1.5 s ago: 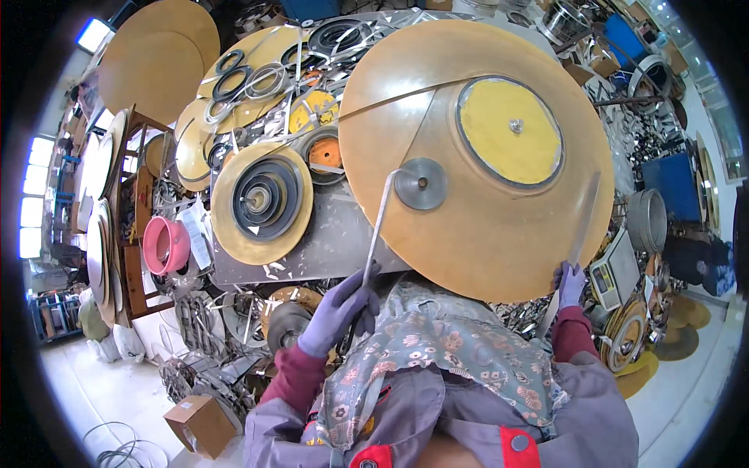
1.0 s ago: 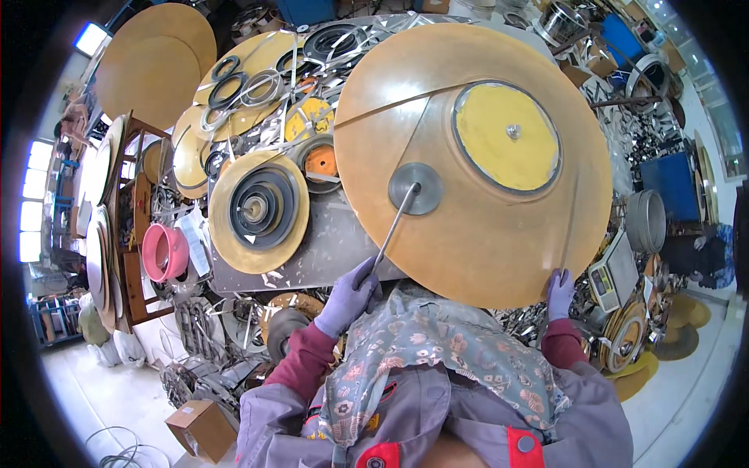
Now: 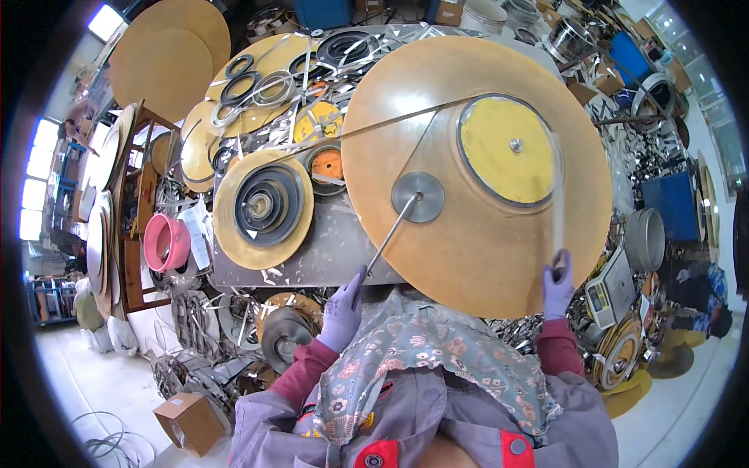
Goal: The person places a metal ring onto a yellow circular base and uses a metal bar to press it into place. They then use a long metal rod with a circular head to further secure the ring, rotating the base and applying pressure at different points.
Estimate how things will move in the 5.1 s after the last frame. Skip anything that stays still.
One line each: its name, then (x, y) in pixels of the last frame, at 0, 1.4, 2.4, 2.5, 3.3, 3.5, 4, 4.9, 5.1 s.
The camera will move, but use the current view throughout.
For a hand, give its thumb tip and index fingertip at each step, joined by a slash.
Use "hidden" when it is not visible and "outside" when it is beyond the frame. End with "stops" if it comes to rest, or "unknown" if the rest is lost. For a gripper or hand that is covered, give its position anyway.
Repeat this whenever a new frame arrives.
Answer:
metal rod with circular roller head: (394, 228) (410, 175) (413, 176) (413, 175) (408, 181) (411, 184) (413, 190) (415, 200) (418, 203)
flat metal bar: (558, 205) (496, 131) stops
left hand: (359, 296)/(363, 265) (382, 231)/(380, 215) (383, 229)/(382, 218) (384, 227)/(383, 217) (375, 232)/(375, 222) (376, 236)/(376, 226) (378, 242)/(379, 233) (378, 251)/(381, 242) (380, 253)/(383, 245)
right hand: (548, 270)/(562, 252) (510, 178)/(518, 171) (515, 181)/(524, 172) stops

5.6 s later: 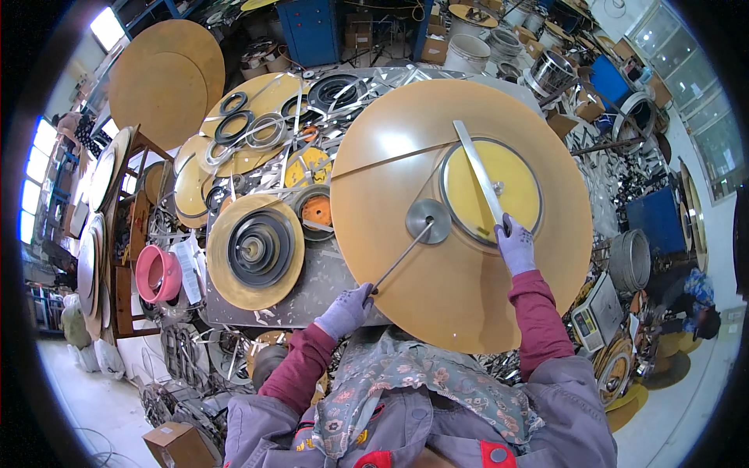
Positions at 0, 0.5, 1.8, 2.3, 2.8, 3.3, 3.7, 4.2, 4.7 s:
metal rod with circular roller head: (406, 252) (405, 252) (410, 253) (410, 254) (416, 289) (412, 279) (415, 276) (393, 257) (384, 252)
flat metal bar: (482, 177) (482, 178) (482, 187) (475, 148) (273, 186) (276, 188) (454, 113) (493, 241) (504, 247)
left hand: (371, 300)/(373, 292) (371, 300)/(373, 293) (380, 301)/(377, 297) (386, 304)/(380, 299) (399, 322)/(398, 311) (387, 319)/(385, 313) (375, 318)/(375, 311) (363, 310)/(361, 305) (352, 304)/(350, 300)
right hand: (497, 227)/(505, 217) (497, 227)/(506, 216) (504, 240)/(511, 228) (497, 212)/(501, 198) (280, 190)/(272, 182) (313, 174)/(307, 175) (497, 119)/(493, 103) (547, 283)/(548, 261) (560, 270)/(559, 248)

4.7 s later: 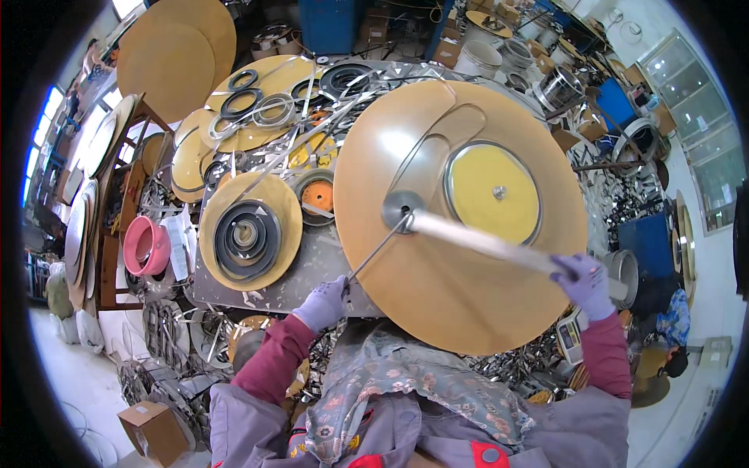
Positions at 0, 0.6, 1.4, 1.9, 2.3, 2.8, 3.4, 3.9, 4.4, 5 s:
metal rod with circular roller head: (382, 243) (377, 240) (364, 245) (357, 239) (350, 236) (355, 250) (337, 220) (339, 241) (352, 233) (346, 252)
flat metal bar: (503, 249) (595, 164) (524, 113) (568, 123) (596, 157) (595, 227) (559, 254) (536, 184) (577, 217) (508, 328)
left hand: (345, 293)/(343, 289) (339, 290)/(340, 285) (325, 294)/(326, 290) (313, 283)/(313, 279) (301, 280)/(302, 277) (306, 293)/(306, 290) (301, 269)/(301, 268) (301, 290)/(301, 287) (315, 281)/(316, 280) (305, 300)/(306, 298)
right hand: (556, 277)/(556, 255) (605, 165)/(603, 156) (545, 124)/(540, 104) (593, 126)/(581, 114) (621, 164)/(611, 149) (637, 217)/(631, 207) (606, 275)/(602, 256) (443, 177)/(441, 171) (552, 262)/(558, 244) (527, 372)/(521, 367)

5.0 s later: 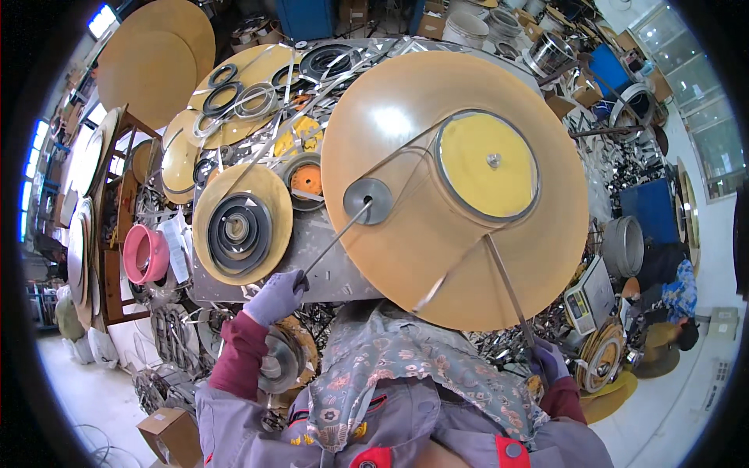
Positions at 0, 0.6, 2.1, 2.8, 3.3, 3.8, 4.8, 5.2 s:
metal rod with circular roller head: (339, 235) (357, 239) (315, 173) (337, 181) (344, 216) (403, 233) (406, 232) (387, 205)
flat metal bar: (514, 301) (482, 260) (477, 279) (534, 261) (473, 245) (429, 82) (515, 89) (575, 232)
left hand: (302, 288)/(303, 286) (321, 291)/(322, 288) (289, 222)/(286, 223) (307, 230)/(304, 230) (315, 271)/(314, 270) (377, 284)/(374, 282) (381, 286)/(376, 284) (356, 255)/(354, 254)
right hand: (536, 346)/(529, 341) (509, 316)/(506, 305) (525, 271)/(509, 272) (574, 307)/(570, 310) (499, 298)/(494, 286) (440, 150)/(434, 151) (525, 109)/(526, 108) (577, 272)/(576, 269)

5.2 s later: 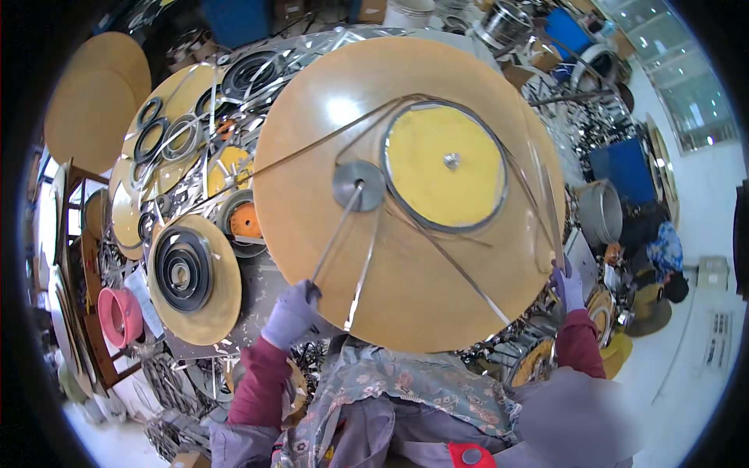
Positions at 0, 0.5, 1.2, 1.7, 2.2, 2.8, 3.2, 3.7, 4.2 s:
metal rod with circular roller head: (337, 232) (315, 204) (327, 247) (348, 239) (342, 234) (348, 242) (343, 238) stops
flat metal bar: (552, 220) (533, 280) (417, 260) (427, 140) (422, 142) (423, 144) (428, 143) stops
left hand: (314, 294)/(312, 292) (295, 263)/(293, 263) (313, 310)/(311, 305) (330, 304)/(327, 303) (322, 297)/(319, 297) stops
right hand: (557, 263)/(556, 258) (562, 320)/(556, 312) (419, 274)/(414, 258) (444, 182)/(446, 171) (444, 186)/(445, 173) (447, 187)/(449, 175) (449, 186)/(450, 174) stops

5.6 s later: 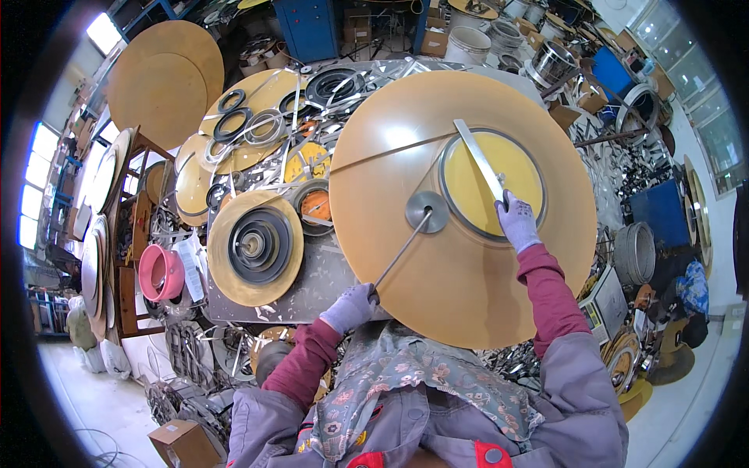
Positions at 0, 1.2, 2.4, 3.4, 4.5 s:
flat metal bar: (483, 165) (480, 164) (478, 165) (542, 199) hidden
right hand: (499, 202)/(506, 195) (497, 202)/(504, 197) (495, 204)/(503, 198) (537, 211)/(532, 214) (577, 236)/(577, 232)

